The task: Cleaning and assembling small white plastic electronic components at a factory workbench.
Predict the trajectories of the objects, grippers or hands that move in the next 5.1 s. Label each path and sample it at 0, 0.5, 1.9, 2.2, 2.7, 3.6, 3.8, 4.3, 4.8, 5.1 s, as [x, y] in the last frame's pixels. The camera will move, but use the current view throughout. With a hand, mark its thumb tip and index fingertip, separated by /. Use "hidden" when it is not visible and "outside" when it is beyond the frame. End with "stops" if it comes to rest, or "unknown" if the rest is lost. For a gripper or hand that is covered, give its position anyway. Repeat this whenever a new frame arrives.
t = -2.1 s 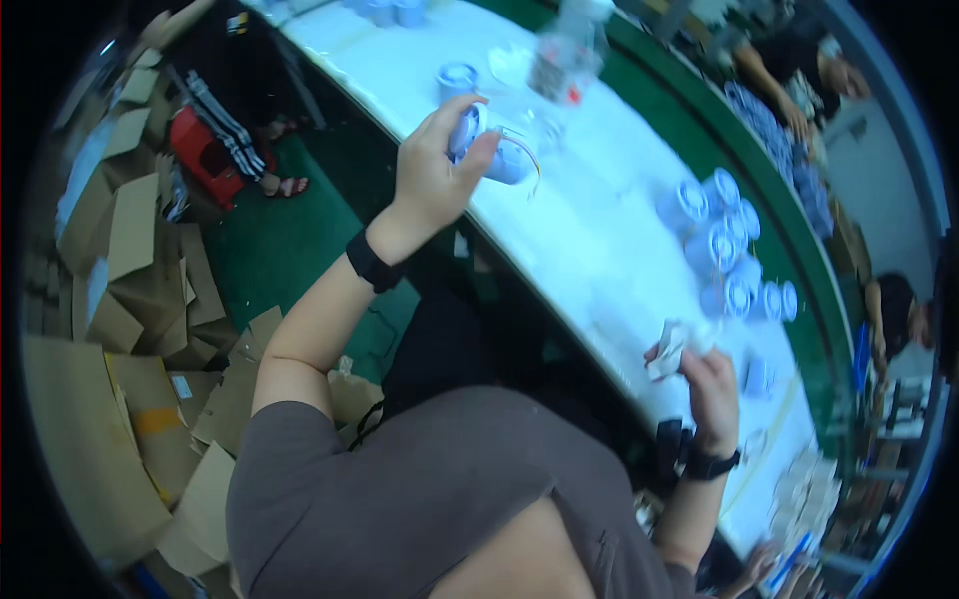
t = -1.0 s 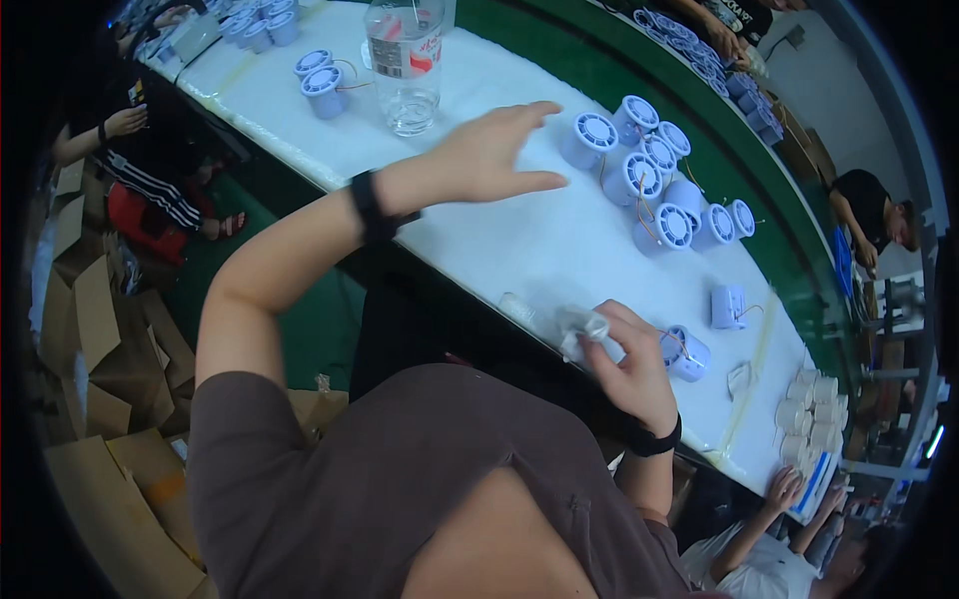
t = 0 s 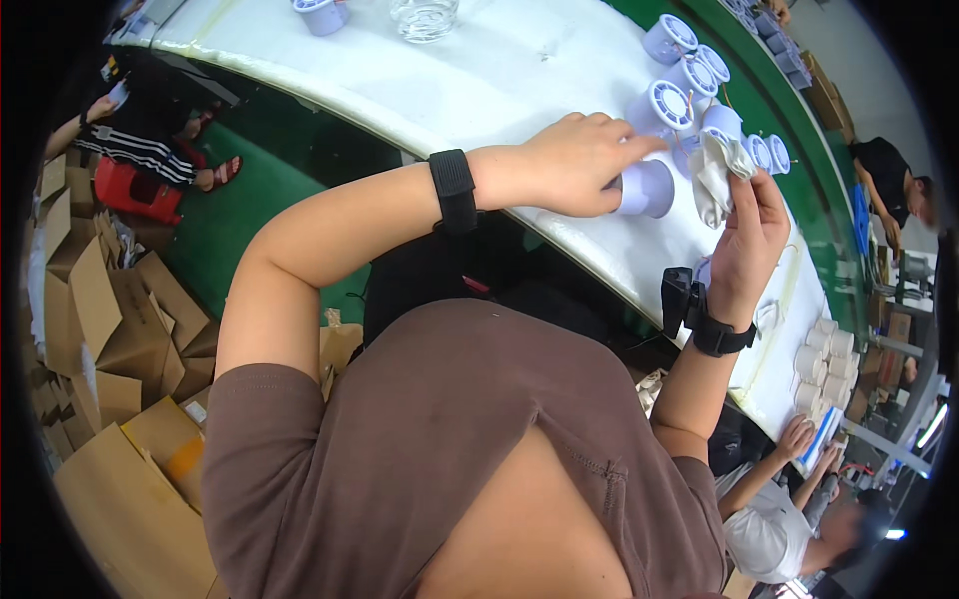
white wiping cloth: [718, 174] [727, 224] [611, 177] [674, 158] [650, 176] [593, 220] [641, 124] [671, 152] [636, 193] [644, 197]
pale plastic fan housing with wire: [641, 189] [653, 191] [569, 159] [561, 142] [580, 166] [592, 156] [586, 156] [556, 126] [378, 24] outside
left hand: [617, 193]/[655, 139] [635, 206]/[661, 157] [577, 188]/[572, 123] [580, 169]/[563, 111] [542, 125]/[564, 110] [524, 181]/[575, 76] [547, 88]/[578, 126] [536, 116]/[544, 51] [386, 12]/outside outside
right hand: [734, 175]/[731, 158] [749, 225]/[747, 205] [615, 161]/[617, 163] [692, 147]/[683, 137] [612, 146]/[568, 157] [610, 194]/[584, 176] [645, 168]/[642, 133] [662, 173]/[652, 127] [649, 163]/[602, 203] [664, 173]/[632, 180]

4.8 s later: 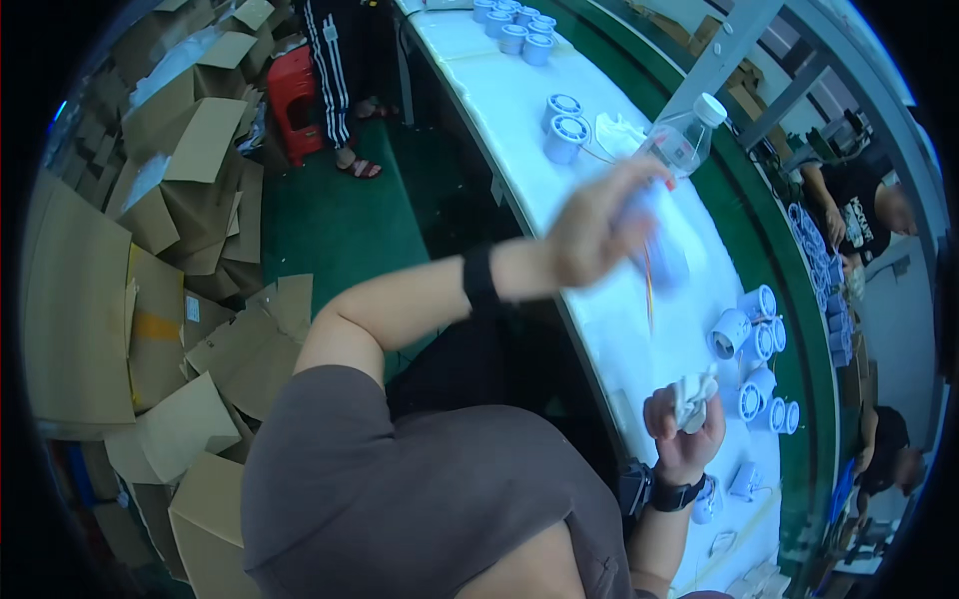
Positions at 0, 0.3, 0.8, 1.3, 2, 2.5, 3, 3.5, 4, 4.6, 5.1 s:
white wiping cloth: [692, 400] [684, 409] [671, 409] [667, 399] [710, 385] [654, 347] [659, 355] [705, 422] [680, 394] [718, 395] [675, 370]
pale plastic fan housing with wire: [650, 232] [577, 58] [585, 105] stops
pale plastic fan housing with wire: [728, 334] [728, 334] [728, 334] [736, 328] [661, 364] [639, 365] [645, 361] [659, 366] [670, 372] [669, 340] [647, 386]
left hand: [657, 228]/[657, 176] [588, 53]/[565, 31] [606, 92]/[590, 73] [745, 334]/[726, 311] [647, 388]/[694, 324] [639, 395]/[667, 315] [639, 393]/[673, 316] [622, 363]/[672, 334] [694, 345]/[681, 332] [673, 291]/[683, 312] [673, 336]/[676, 372]
right hand: [708, 385]/[671, 397] [705, 398]/[683, 394] [695, 401]/[667, 393] [685, 392]/[663, 386] [710, 396]/[712, 383] [659, 363]/[665, 356] [669, 365]/[672, 364] [718, 411]/[716, 411] [707, 388]/[711, 378] [759, 408]/[725, 376] [693, 411]/[689, 379]

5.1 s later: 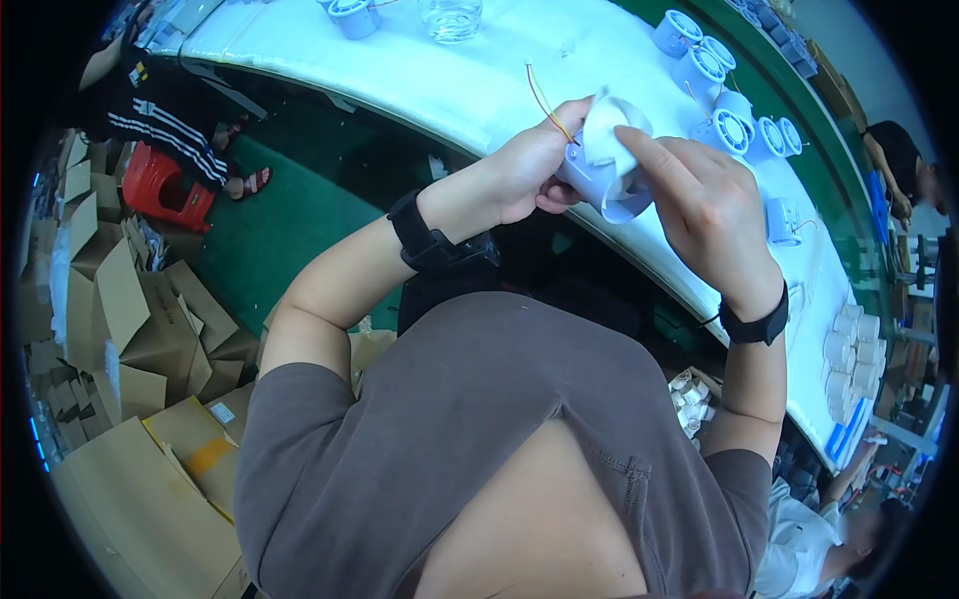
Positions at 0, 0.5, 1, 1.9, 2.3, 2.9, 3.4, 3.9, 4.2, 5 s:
white wiping cloth: [611, 138] [695, 162] [698, 115] [644, 202] [634, 205] [612, 198] [630, 194] [591, 135] [599, 171] [599, 181]
pale plastic fan housing with wire: [602, 175] [636, 146] [600, 109] [274, 13] [293, 16] stops
pale plastic fan housing with wire: [676, 33] [676, 33] [676, 33] [676, 33] [676, 33] [669, 32] [590, 113] [595, 166] [601, 160] [596, 143]
left hand: [587, 104]/[623, 142] [603, 98]/[603, 124] [601, 117]/[593, 55] outside/[250, 12] outside [661, 43]/[683, 16] [588, 130]/[602, 71] [599, 195]/[593, 138] [603, 201]/[606, 122] [611, 131]/[594, 119]
right hand: [667, 174]/[634, 138] [679, 154]/[666, 131] [694, 143]/[689, 116] [682, 185]/[649, 173] [680, 188]/[642, 173] [648, 186]/[616, 170] [671, 186]/[650, 169] [623, 162]/[606, 131] [623, 206]/[606, 175] [678, 168]/[649, 156]

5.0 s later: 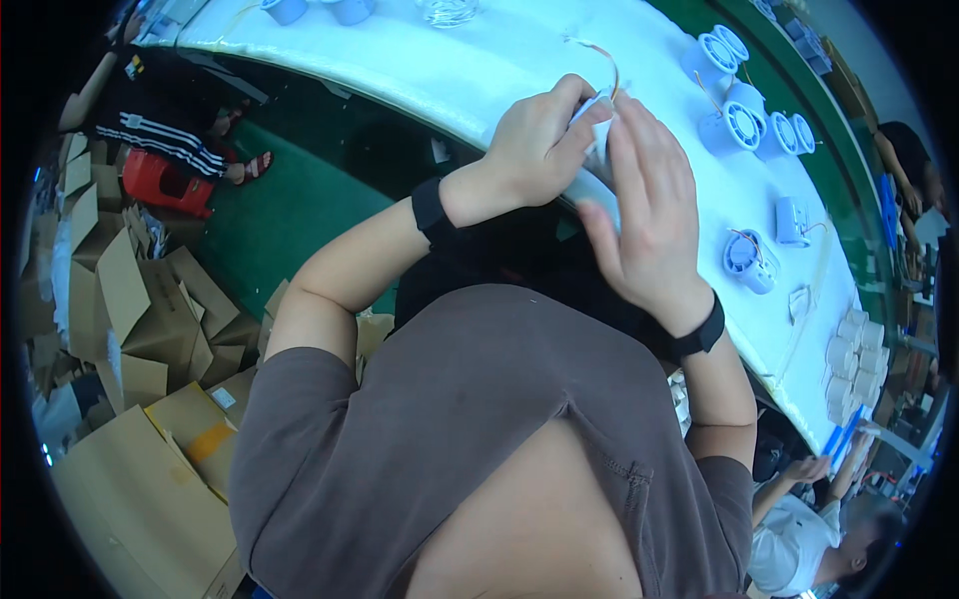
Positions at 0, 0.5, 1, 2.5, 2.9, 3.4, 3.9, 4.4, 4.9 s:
white wiping cloth: [596, 172] [723, 136] [600, 150] [578, 251] [656, 175] [652, 175] [665, 175] [621, 98] [570, 137]
pale plastic fan housing with wire: [593, 132] [592, 114] [588, 153] [615, 199] outside outside stops
pale plastic fan housing with wire: [709, 58] [709, 58] [709, 58] [709, 58] [709, 58] [709, 58] [697, 36] [578, 119] [574, 123]
left hand: [609, 120]/[593, 106] [533, 55]/[585, 90] [578, 90]/[610, 144] [591, 195]/[610, 93] outside [679, 26]/outside [711, 61]/outside [602, 158]/[558, 49] [592, 152]/[568, 40]
right hand: [681, 162]/[651, 147] [775, 145]/[719, 101] [654, 171]/[618, 124] [648, 160]/[596, 153] [698, 153]/[659, 146] [686, 151]/[645, 160] [698, 156]/[664, 150] [643, 119]/[637, 91] [596, 158]/[576, 118]

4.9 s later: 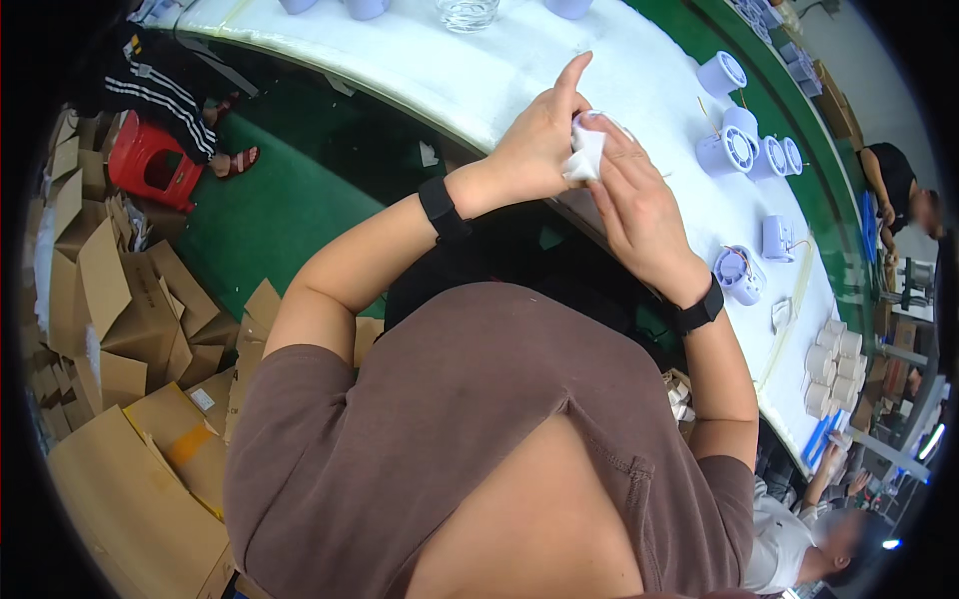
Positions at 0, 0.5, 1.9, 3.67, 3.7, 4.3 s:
white wiping cloth: [584, 151] [768, 175] [629, 133] [690, 205] [687, 208] [677, 224]
pale plastic fan housing with wire: [587, 138] [560, 124] [590, 134] [593, 35] [587, 32] [567, 36]
left hand: [601, 167]/[590, 58] [567, 103]/[546, 96] [541, 80]/[581, 115] [614, 50]/[593, 7] [602, 50]/[586, 9] [591, 45]/[585, 4]
right hand: [606, 173]/[592, 134] [785, 167]/[760, 138] [624, 134]/[615, 120] [723, 183]/[679, 187] [716, 189]/[673, 191] [707, 209]/[657, 206]

